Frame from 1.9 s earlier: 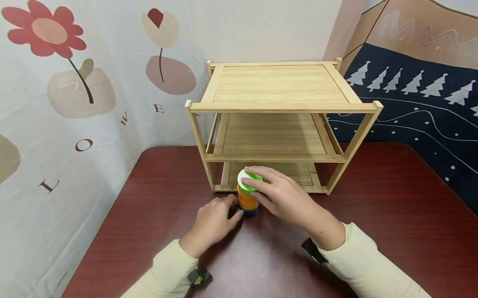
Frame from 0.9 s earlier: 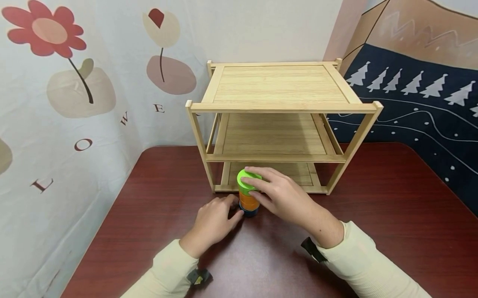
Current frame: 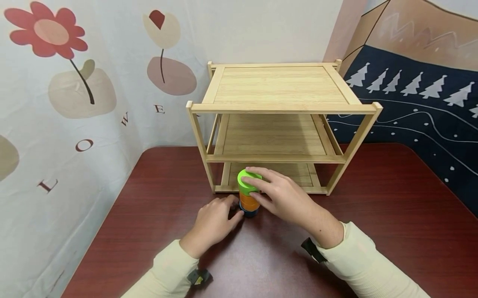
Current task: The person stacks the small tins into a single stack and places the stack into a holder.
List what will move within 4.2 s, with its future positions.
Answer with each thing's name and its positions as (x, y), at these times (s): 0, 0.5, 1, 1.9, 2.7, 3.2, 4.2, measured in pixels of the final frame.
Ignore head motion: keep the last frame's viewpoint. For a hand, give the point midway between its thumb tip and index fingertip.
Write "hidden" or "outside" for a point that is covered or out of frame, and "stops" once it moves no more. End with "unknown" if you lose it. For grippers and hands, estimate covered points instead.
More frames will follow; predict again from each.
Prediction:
right hand: (240, 188) (241, 190) (248, 189) (256, 183) (260, 182) (261, 181) (258, 189)

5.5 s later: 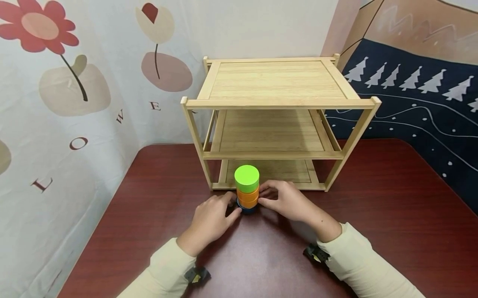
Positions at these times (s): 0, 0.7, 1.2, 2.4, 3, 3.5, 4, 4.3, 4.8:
left hand: (232, 205) (233, 204) (233, 203) (233, 202) (234, 203) (233, 203) (234, 203) (234, 202) (239, 196)
right hand: (250, 198) (250, 198) (250, 199) (244, 205) (241, 205) (240, 205) (242, 205) stops

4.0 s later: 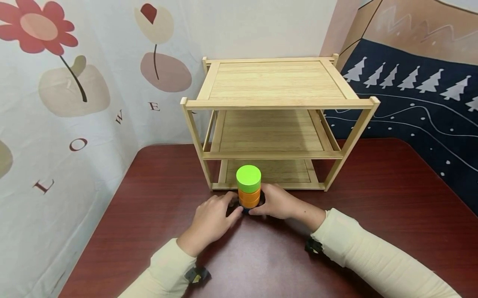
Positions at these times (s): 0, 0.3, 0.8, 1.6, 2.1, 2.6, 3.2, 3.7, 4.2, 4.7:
green round tin: (249, 178) (250, 178) (253, 179) (258, 176) (264, 172) (268, 166) (269, 159) (271, 155) (275, 150) (280, 141)
orange round tin: (249, 195) (251, 195) (253, 196) (259, 194) (265, 191) (270, 186) (271, 181) (273, 178) (275, 175) (280, 166)
orange round tin: (250, 204) (251, 203) (253, 205) (261, 204) (266, 202) (271, 197) (272, 194) (274, 192) (276, 189) (280, 183)
dark blue round tin: (248, 211) (249, 211) (251, 212) (259, 213) (265, 210) (268, 207) (270, 204) (272, 202) (273, 200) (279, 195)
left hand: (234, 203) (234, 202) (238, 196) (246, 194) (250, 190) (255, 186) (257, 182) (257, 179) (261, 179) (264, 172)
right hand: (242, 205) (243, 205) (245, 205) (251, 205) (257, 203) (261, 199) (262, 197) (263, 194) (265, 193) (269, 186)

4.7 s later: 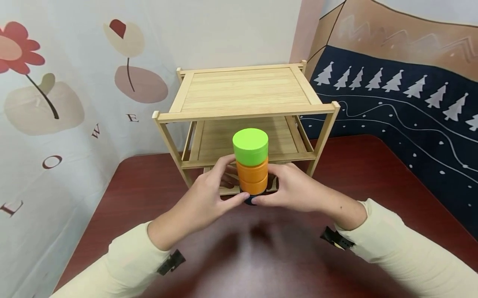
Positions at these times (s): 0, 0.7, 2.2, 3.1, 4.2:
green round tin: (251, 147) (247, 124) (247, 59) (249, 31) hidden
orange round tin: (252, 171) (249, 153) (250, 95) (250, 69) hidden
orange round tin: (253, 187) (252, 171) (251, 121) (251, 97) hidden
dark blue round tin: (252, 199) (251, 186) (251, 142) (251, 121) hidden
left hand: (238, 177) (236, 163) (235, 112) (237, 88) unknown
right hand: (244, 191) (242, 176) (240, 131) (240, 108) unknown

